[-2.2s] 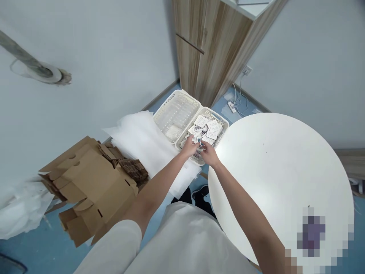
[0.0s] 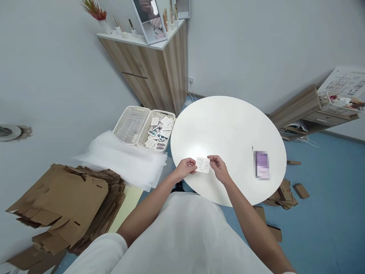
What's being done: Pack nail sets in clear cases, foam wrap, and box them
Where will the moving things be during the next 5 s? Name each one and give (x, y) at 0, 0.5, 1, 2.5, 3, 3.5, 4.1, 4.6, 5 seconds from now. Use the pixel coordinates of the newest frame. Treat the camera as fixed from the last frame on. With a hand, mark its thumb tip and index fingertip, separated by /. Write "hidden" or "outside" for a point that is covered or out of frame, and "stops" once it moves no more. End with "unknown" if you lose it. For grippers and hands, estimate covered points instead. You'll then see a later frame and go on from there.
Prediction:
white card of green press-on nails: (202, 164) (218, 171) (220, 174) (212, 169) (189, 159) (182, 154) (182, 150) (181, 144) (181, 143)
left hand: (199, 168)/(197, 165) (215, 171)/(215, 171) (216, 173)/(215, 176) (209, 175)/(209, 161) (185, 164)/(184, 154) (178, 158)/(180, 150) (177, 155)/(177, 147) (176, 151)/(177, 142) (176, 151)/(176, 142)
right hand: (212, 164)/(209, 159) (227, 175)/(223, 172) (228, 174)/(225, 167) (218, 176)/(216, 166) (191, 164)/(194, 154) unknown

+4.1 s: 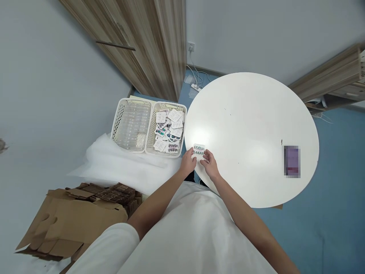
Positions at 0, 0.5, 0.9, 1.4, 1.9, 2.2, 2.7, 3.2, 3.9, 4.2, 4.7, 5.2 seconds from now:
white card of green press-on nails: (199, 150) (198, 143) stops
clear hinged plastic case: hidden hidden hidden hidden hidden hidden hidden (141, 139) (135, 139) (147, 160) (194, 185) (259, 190)
left hand: (195, 158)/(194, 148) (194, 153)/(193, 142) (194, 154)/(192, 142) (196, 156)/(190, 143) (183, 183)/(180, 175) (167, 192)/(164, 181) (142, 171)/(139, 161) (138, 137)/(137, 133) (133, 142)/(124, 137) (142, 161)/(140, 150) (189, 187)/(189, 178) (253, 191)/(248, 179)
right hand: (201, 161)/(206, 150) (201, 154)/(206, 143) (200, 155)/(206, 143) (204, 160)/(207, 146) (206, 171)/(203, 165) (178, 171)/(177, 166) (157, 154)/(155, 149) (145, 133)/(140, 130) (137, 135)/(136, 132) (148, 158)/(148, 148) (209, 191)/(207, 180) (273, 199)/(269, 194)

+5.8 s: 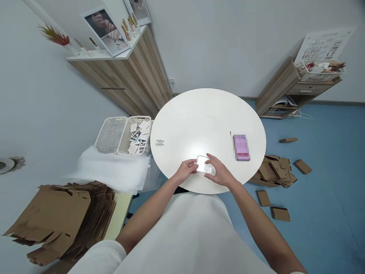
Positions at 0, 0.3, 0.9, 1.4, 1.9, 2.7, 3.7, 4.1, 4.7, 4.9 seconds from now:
left hand: (198, 165)/(201, 161) (203, 178)/(200, 154) (205, 175)/(205, 155) (204, 175)/(202, 156) (200, 170)/(199, 160) (201, 169)/(199, 162) (198, 168)/(197, 160) (196, 169)/(195, 162) (160, 154)/(159, 148) (160, 150)/(157, 145)
right hand: (207, 177)/(206, 164) (210, 174)/(209, 163) (209, 174)/(209, 164) (207, 171)/(207, 161) (212, 153)/(209, 156) (211, 170)/(212, 164) (208, 168)/(210, 162) (210, 167)/(212, 161) (175, 157)/(176, 153) (169, 153)/(171, 146)

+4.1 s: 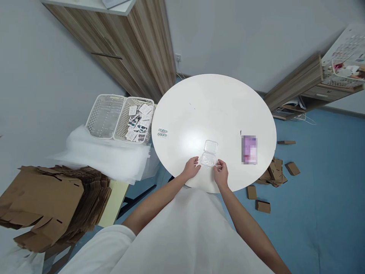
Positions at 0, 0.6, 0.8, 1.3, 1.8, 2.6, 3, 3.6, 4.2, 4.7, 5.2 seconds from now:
white card of green press-on nails: (163, 132) (163, 132) (163, 132) (163, 133) (163, 133) (175, 142) (198, 155) (208, 159) stops
left hand: (200, 166)/(198, 158) (163, 145)/(161, 139) (162, 141)/(158, 135) (162, 142)/(160, 133) (160, 141)/(160, 133) (172, 149)/(172, 135) (193, 160)/(196, 148) (203, 166)/(205, 155) (204, 168)/(204, 152) (201, 163)/(199, 156) (204, 162)/(204, 156)
right hand: (215, 166)/(218, 160) (179, 151)/(180, 147) (172, 145)/(174, 138) (167, 140)/(170, 130) (167, 140)/(170, 131) (178, 149)/(182, 138) (200, 162)/(205, 150) (211, 167)/(213, 156) (212, 167)/(214, 155) (215, 167)/(218, 157) (217, 167)/(218, 156)

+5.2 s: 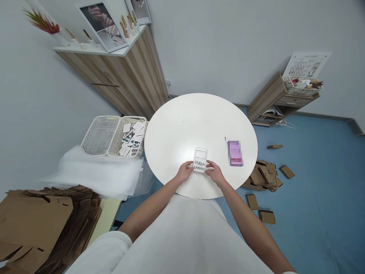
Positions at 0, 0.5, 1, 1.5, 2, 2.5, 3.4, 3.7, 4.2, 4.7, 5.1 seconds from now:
white card of green press-on nails: (200, 165) (204, 169) (205, 169) (205, 168) (199, 167) (182, 158) (155, 141) stops
clear hinged plastic case: (200, 161) (205, 165) (205, 167) (205, 169) (199, 167) (182, 158) (155, 141) stops
left hand: (194, 168)/(194, 163) (199, 170)/(198, 166) (199, 170)/(198, 166) (200, 170)/(198, 166) (195, 170)/(192, 165) (177, 161)/(176, 157) (153, 147)/(151, 142) (153, 147)/(151, 141) (153, 149)/(149, 143) (148, 167)/(149, 162) (127, 186)/(125, 183)
right hand: (206, 171)/(207, 162) (214, 160)/(210, 160) (213, 162)/(209, 159) (212, 166)/(210, 160) (204, 171)/(206, 165) (184, 161)/(189, 157) (154, 144)/(162, 140) (153, 144)/(161, 139) (154, 146)/(162, 139) (153, 160)/(155, 154) (135, 182)/(135, 177)

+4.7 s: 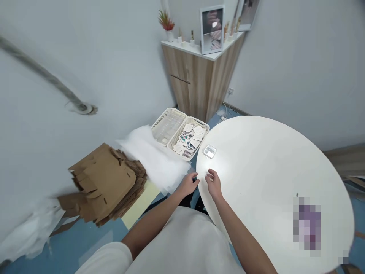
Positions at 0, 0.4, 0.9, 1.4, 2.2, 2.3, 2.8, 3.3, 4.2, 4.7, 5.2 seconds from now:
white foam wrap sheet: (154, 158) (154, 158) (154, 158) (153, 154) (162, 156) (164, 155) (195, 170) (231, 195) (235, 183) (236, 179) (236, 179)
left hand: (198, 179)/(198, 173) (173, 184)/(171, 179) (165, 171)/(162, 165) (161, 167)/(159, 165) (161, 173)/(162, 173) (164, 176)/(164, 176) (186, 179)/(179, 169) (234, 196)/(236, 188) (236, 207)/(242, 197) (231, 211)/(236, 200) (222, 186)/(221, 173)
right hand: (206, 176)/(208, 168) (182, 186)/(181, 179) (166, 171)/(166, 161) (162, 176)/(159, 169) (181, 168)/(195, 160) (183, 165)/(194, 159) (225, 193)/(232, 192) (267, 247)/(270, 246) (245, 228)/(247, 215) (250, 221)/(251, 210) (242, 199)/(243, 191)

